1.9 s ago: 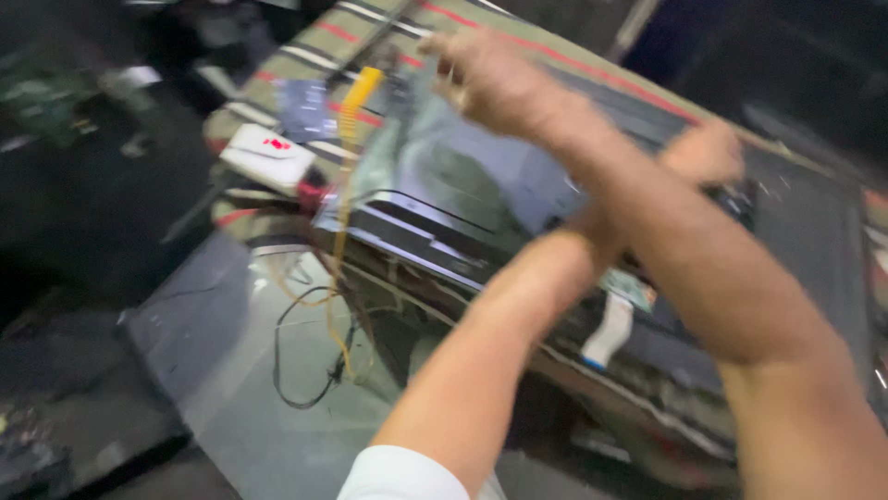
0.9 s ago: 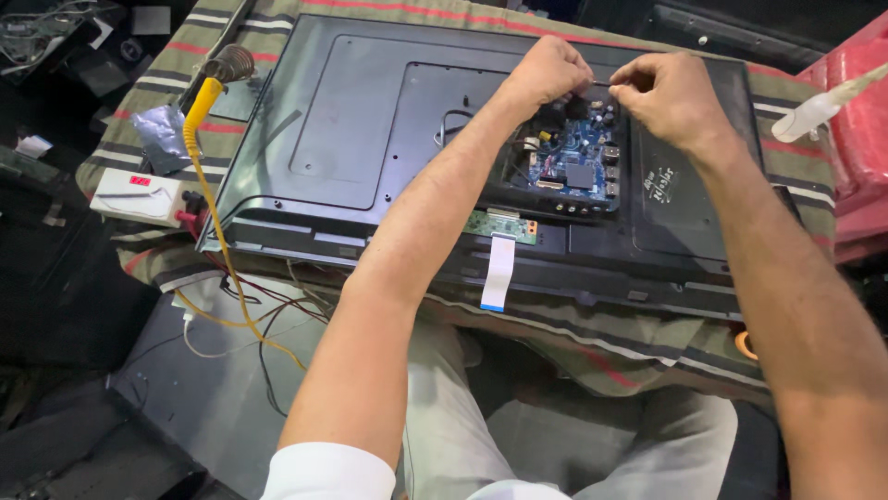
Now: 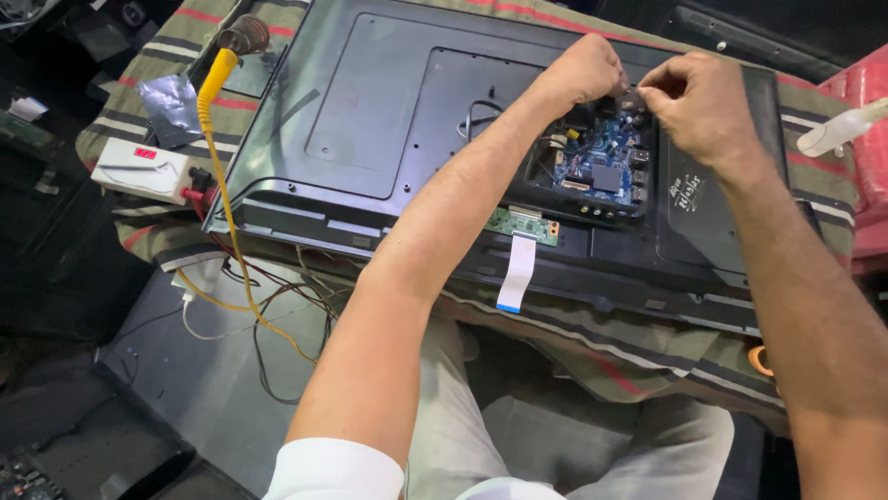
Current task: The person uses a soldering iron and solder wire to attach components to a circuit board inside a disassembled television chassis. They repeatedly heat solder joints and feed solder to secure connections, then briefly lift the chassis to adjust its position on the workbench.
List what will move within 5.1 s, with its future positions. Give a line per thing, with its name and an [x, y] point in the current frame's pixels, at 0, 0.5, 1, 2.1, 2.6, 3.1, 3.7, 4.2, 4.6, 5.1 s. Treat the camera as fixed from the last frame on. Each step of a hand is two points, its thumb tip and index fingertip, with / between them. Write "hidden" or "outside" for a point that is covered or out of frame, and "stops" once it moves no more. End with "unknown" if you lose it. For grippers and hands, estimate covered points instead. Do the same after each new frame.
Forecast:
left hand: [640, 82]/[641, 81] [643, 82]/[647, 85] [646, 97]/[650, 89] [645, 97]/[650, 88] [646, 103]/[651, 88] [643, 97]/[650, 88] [643, 96]/[652, 85] [644, 96]/[651, 89] [647, 92]/[650, 85] [650, 99]/[648, 87]
right hand: [638, 86]/[644, 85] [641, 85]/[646, 79] [632, 84]/[634, 87] [645, 105]/[638, 89] [641, 98]/[638, 89] [640, 59]/[649, 58] [655, 103]/[641, 88] [633, 92]/[637, 80] [643, 70]/[638, 64] [642, 96]/[629, 80]

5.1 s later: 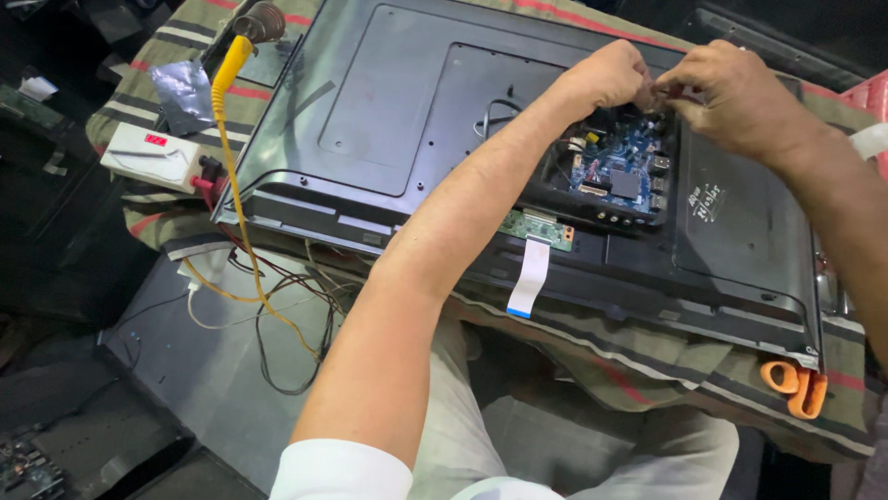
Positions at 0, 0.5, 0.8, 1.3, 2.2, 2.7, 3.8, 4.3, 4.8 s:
left hand: [671, 107]/[670, 94] [664, 98]/[667, 96] [663, 105]/[665, 98] [660, 103]/[666, 99] [657, 88]/[655, 83] [666, 97]/[658, 93] [666, 98]/[654, 97] [661, 96]/[658, 95] [670, 103]/[665, 100]
right hand: [664, 104]/[651, 87] [661, 105]/[664, 96] [652, 98]/[665, 93] [661, 74]/[661, 83] [667, 113]/[667, 102] [658, 100]/[670, 94] [675, 106]/[658, 98] [663, 97]/[660, 90] [697, 82]/[682, 78]

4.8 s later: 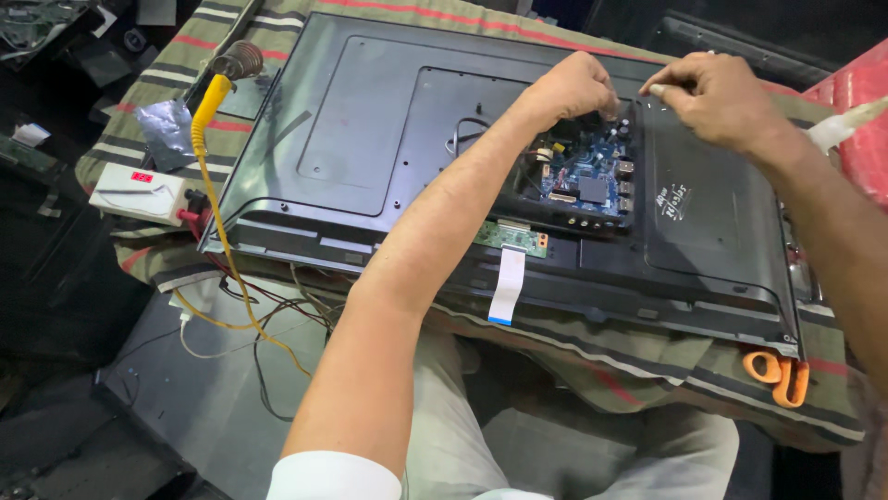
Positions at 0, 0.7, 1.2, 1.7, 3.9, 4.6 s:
yellow soldering iron: [216, 90] [216, 90] [216, 90] [216, 90] hidden [786, 167]
thin white wire: [613, 94] [591, 89] [596, 84] [605, 84] [599, 138] [600, 95]
left hand: [631, 109]/[626, 107] [595, 42]/[595, 46] [596, 59]/[586, 62] [607, 62]/[599, 68] unknown
right hand: [654, 88]/[640, 85] [611, 115]/[610, 110] [638, 81]/[643, 75] [668, 101]/[660, 98] [453, 200]/[466, 142] [817, 198]/[823, 184]

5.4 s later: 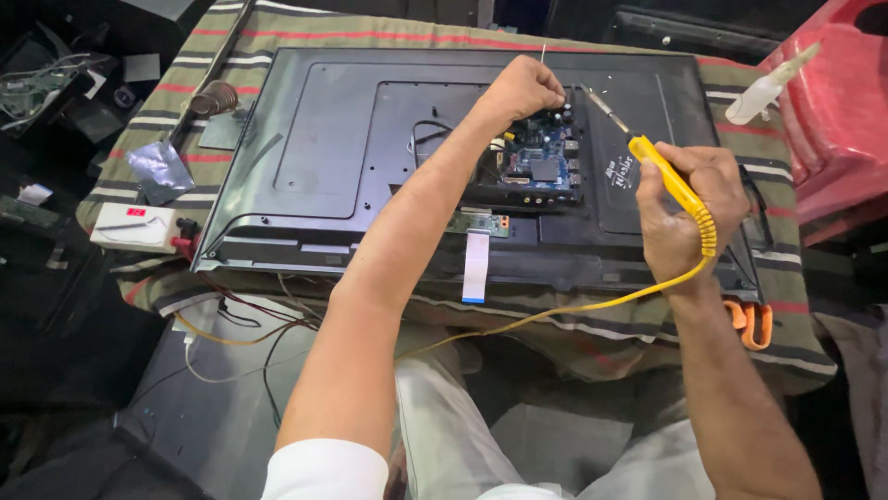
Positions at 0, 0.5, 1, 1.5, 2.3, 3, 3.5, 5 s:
yellow soldering iron: [649, 154] [635, 155] [624, 157] [622, 156] [619, 158] [615, 158] [626, 157] [615, 162]
right hand: [649, 165]/[662, 155] [632, 169]/[642, 154] [620, 169]/[631, 156] [616, 168]/[626, 156] [614, 169]/[623, 156] [610, 169]/[619, 156] [621, 170]/[630, 157] [608, 171]/[618, 158]

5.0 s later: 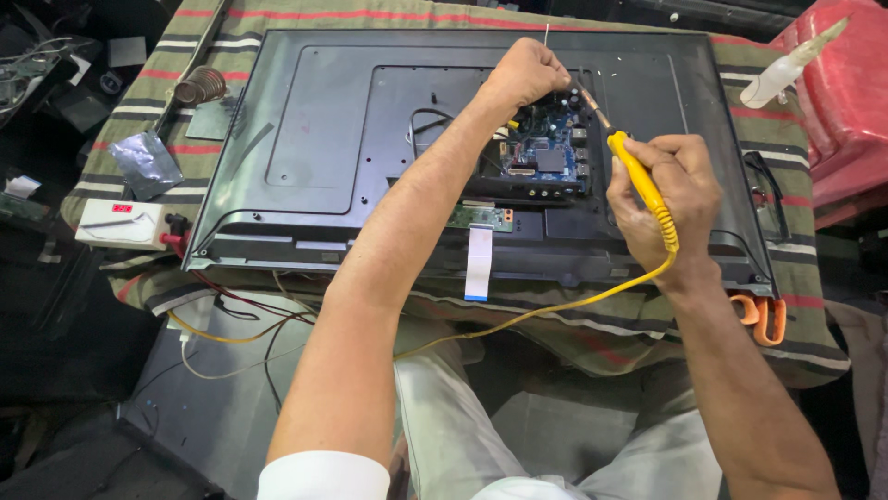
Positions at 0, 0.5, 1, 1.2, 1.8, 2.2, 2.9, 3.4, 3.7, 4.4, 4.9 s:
yellow soldering iron: [624, 150] [622, 146] [624, 146] [625, 146] [627, 145] [678, 67] [601, 46] [599, 39] [601, 32] [696, 68] [670, 114]
left hand: [577, 77]/[574, 77] [580, 80]/[576, 79] [579, 80]/[576, 80] [579, 81]/[576, 80] [580, 79]/[575, 79] [581, 80]/[581, 75] [585, 73]/[583, 70] [592, 64]/[576, 70] [589, 66]/[570, 72] [582, 76]/[581, 75] [582, 79]/[580, 76]
right hand: [619, 161]/[630, 146] [619, 156]/[629, 144] [619, 157]/[630, 145] [621, 156]/[631, 145] [622, 155]/[633, 143] [646, 104]/[650, 74] [580, 87]/[582, 71] [583, 86]/[590, 72] [592, 83]/[591, 65] [659, 87]/[672, 93] [675, 124]/[680, 109]

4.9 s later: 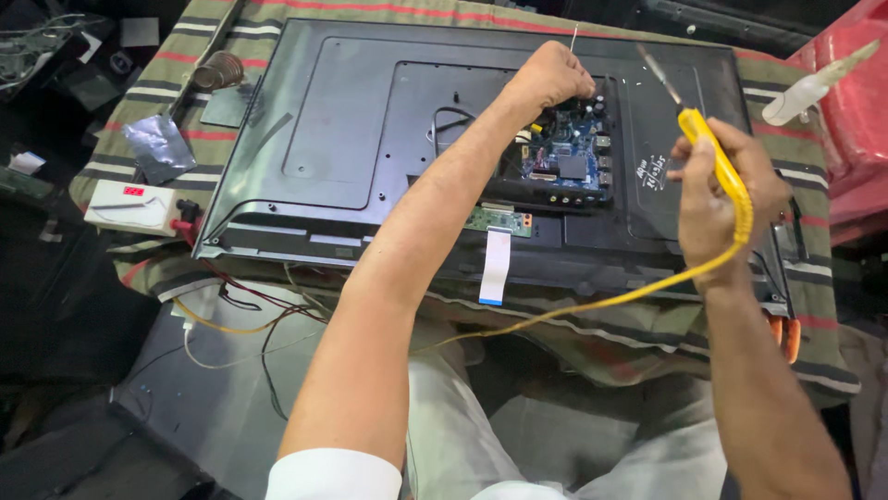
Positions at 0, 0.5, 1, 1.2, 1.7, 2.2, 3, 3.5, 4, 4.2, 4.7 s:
yellow soldering iron: [697, 129] [675, 154] [674, 153] [674, 153] [675, 153] [677, 153] [624, 55] [623, 53] [627, 48] [649, 35] [719, 82]
right hand: [702, 140]/[707, 124] [688, 160]/[687, 148] [686, 158]/[684, 148] [685, 158]/[682, 148] [688, 160]/[686, 148] [693, 160]/[688, 148] [606, 92]/[606, 77] [608, 92]/[610, 81] [615, 87]/[616, 78] [621, 79]/[631, 75] [706, 90]/[714, 77]

